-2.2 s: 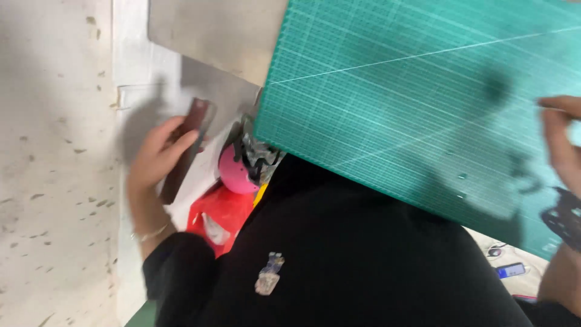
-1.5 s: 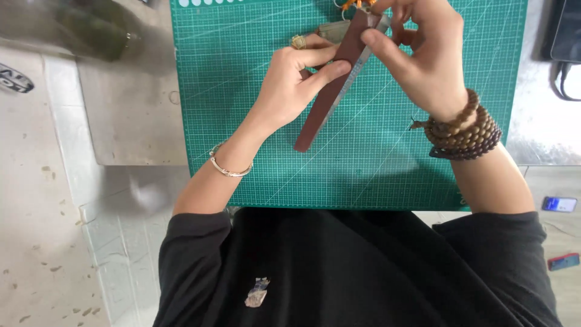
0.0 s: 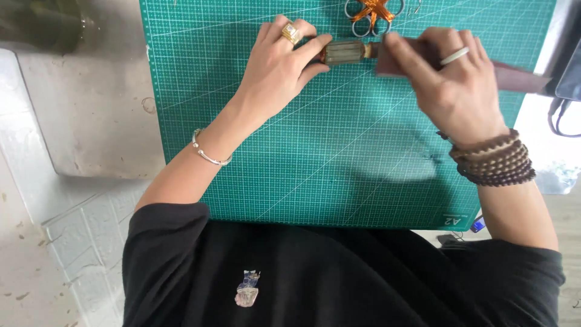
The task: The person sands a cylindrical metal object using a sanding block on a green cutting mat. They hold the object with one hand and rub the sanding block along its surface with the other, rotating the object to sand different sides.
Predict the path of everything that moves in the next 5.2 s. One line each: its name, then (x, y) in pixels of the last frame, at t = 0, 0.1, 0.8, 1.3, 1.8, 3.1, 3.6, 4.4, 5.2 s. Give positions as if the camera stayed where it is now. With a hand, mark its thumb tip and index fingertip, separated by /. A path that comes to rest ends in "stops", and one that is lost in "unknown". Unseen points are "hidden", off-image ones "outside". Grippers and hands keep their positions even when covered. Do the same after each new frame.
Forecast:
long reddish-brown sanding block: (461, 69) (444, 67) (410, 58) (416, 55) (436, 54) (433, 50) (432, 57) (422, 50) (414, 53)
cylindrical ribbed metal motor rotor: (344, 53) (343, 55) (326, 50) (327, 51) (334, 52) (334, 51) (342, 51) (328, 50) (331, 50)
left hand: (328, 64)/(327, 35) (324, 66)/(326, 40) (318, 51)/(323, 33) stops
right hand: (412, 51)/(392, 33) (396, 57)/(368, 45) (339, 74)/(330, 47) (342, 55)/(328, 42) (368, 52)/(339, 44) (356, 54)/(330, 44) (362, 60)/(339, 52) (349, 55)/(329, 42) (343, 60)/(325, 46)

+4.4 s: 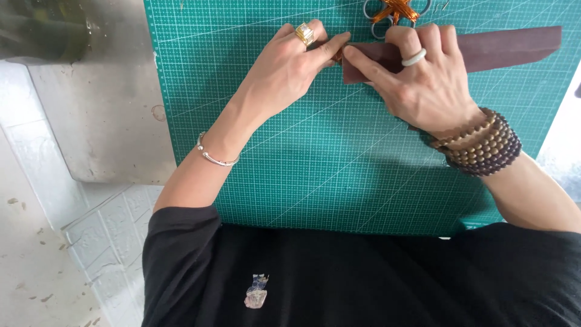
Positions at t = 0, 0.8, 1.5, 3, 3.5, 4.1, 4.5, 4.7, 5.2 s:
long reddish-brown sanding block: (451, 54) (442, 57) (516, 79) (477, 75) (463, 89) (454, 64) (459, 63) (450, 64) (480, 72)
cylindrical ribbed metal motor rotor: (345, 54) (349, 54) (365, 64) (364, 69) (360, 68) (355, 66) (356, 64) (347, 65) (361, 56)
left hand: (331, 54)/(346, 33) (332, 55)/(345, 35) (332, 60)/(352, 45) (346, 89)/(353, 53) (332, 74)/(332, 57) (333, 70)/(328, 59) (334, 69)/(330, 58) (338, 67)/(331, 56) (332, 59)/(327, 52)
right hand: (367, 58)/(346, 45) (360, 63)/(341, 49) (458, 75)/(466, 38) (401, 59)/(386, 56) (384, 108)/(380, 59) (365, 79)/(360, 44) (361, 73)/(361, 42) (348, 73)/(347, 43) (421, 46)/(408, 19)

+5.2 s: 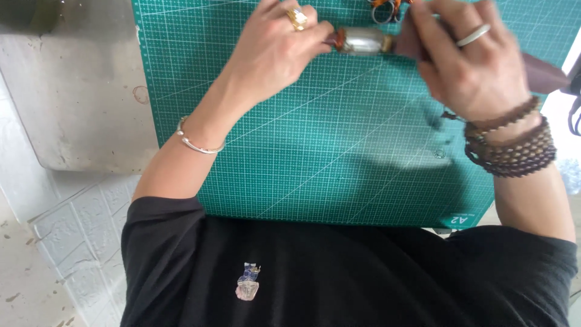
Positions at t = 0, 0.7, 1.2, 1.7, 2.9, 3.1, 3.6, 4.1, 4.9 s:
long reddish-brown sanding block: (482, 59) (436, 85) (405, 81) (408, 83) (408, 85) (419, 80) (411, 79) (404, 76) (396, 93)
cylindrical ribbed metal motor rotor: (360, 41) (354, 45) (358, 49) (360, 53) (360, 55) (357, 62) (357, 55) (354, 51) (362, 45)
left hand: (330, 42)/(326, 35) (342, 75)/(327, 70) (348, 81)/(325, 80) (344, 79)/(325, 91) (342, 83)/(326, 89) (342, 82)/(326, 89) (345, 83)/(326, 85) (345, 82)/(321, 85) (337, 81)/(318, 101)
right hand: (423, 32)/(413, 1) (408, 51)/(412, 60) (383, 62)/(366, 34) (384, 57)/(367, 34) (383, 57)/(370, 35) (400, 52)/(379, 28) (389, 52)/(374, 28) (384, 52)/(369, 28) (367, 73)/(345, 56)

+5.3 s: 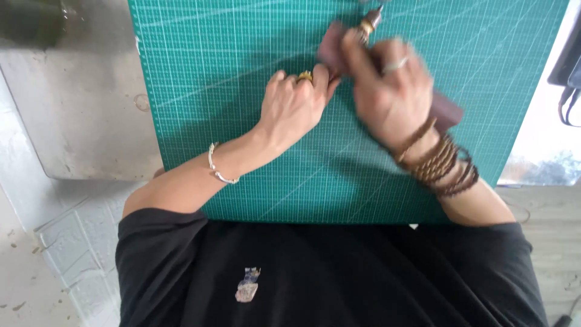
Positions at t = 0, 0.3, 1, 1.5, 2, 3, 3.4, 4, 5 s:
long reddish-brown sanding block: (390, 79) (395, 88) (395, 87) (387, 88) (385, 89) (394, 80) (390, 89) (401, 74) (477, 25)
left hand: (338, 79)/(318, 86) (332, 81)/(317, 84) (334, 82)/(325, 60) (332, 81)/(313, 99) (326, 85)/(312, 104) (339, 79)/(323, 80) (327, 81)/(314, 103) (340, 80)/(318, 83) (339, 79)/(321, 75)
right hand: (352, 49)/(350, 33) (364, 66)/(339, 50) (363, 67)/(342, 46) (367, 72)/(343, 53) (353, 84)/(339, 63) (360, 73)/(354, 42) (355, 86)/(344, 60) (367, 62)/(356, 32) (475, 37)/outside

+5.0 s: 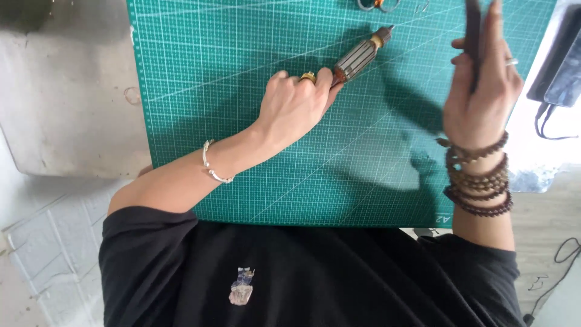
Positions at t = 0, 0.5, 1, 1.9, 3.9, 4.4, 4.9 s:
long reddish-brown sanding block: (473, 41) (449, 89) (391, 94) (382, 89) (422, 81) stops
left hand: (340, 85)/(321, 79) (339, 84)/(319, 80) (339, 86)/(317, 86) (337, 85)/(317, 89) stops
right hand: (471, 52)/(497, 16) (442, 78)/(444, 74) (369, 74)/(381, 87) (360, 68)/(373, 80) unknown

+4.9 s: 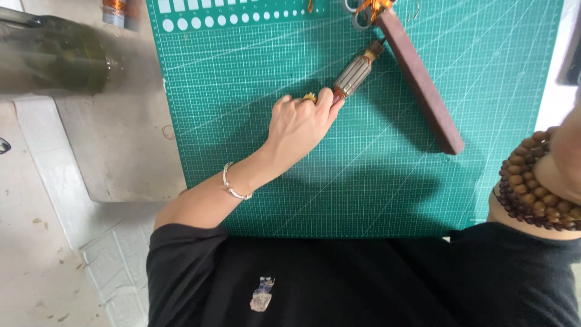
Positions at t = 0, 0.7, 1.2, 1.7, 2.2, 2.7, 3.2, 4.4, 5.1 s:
long reddish-brown sanding block: (421, 82) (428, 91) (430, 88) (384, 126) (377, 129) (381, 119) (380, 118) (384, 110) (368, 120)
left hand: (342, 102)/(321, 109) (342, 107)/(326, 112) (343, 110)/(329, 116) (334, 110)/(325, 122) (324, 112)/(319, 126) (334, 105)/(325, 118) (336, 104)/(326, 116) (339, 105)/(327, 117) (327, 105)/(318, 121)
right hand: (520, 50)/(521, 29) (401, 86)/(425, 65) (411, 77)/(414, 67) (363, 118)/(348, 92) (355, 121)/(341, 93) (362, 108)/(351, 79) (359, 107)/(349, 75) (367, 91)/(355, 61) (360, 111)/(341, 77)

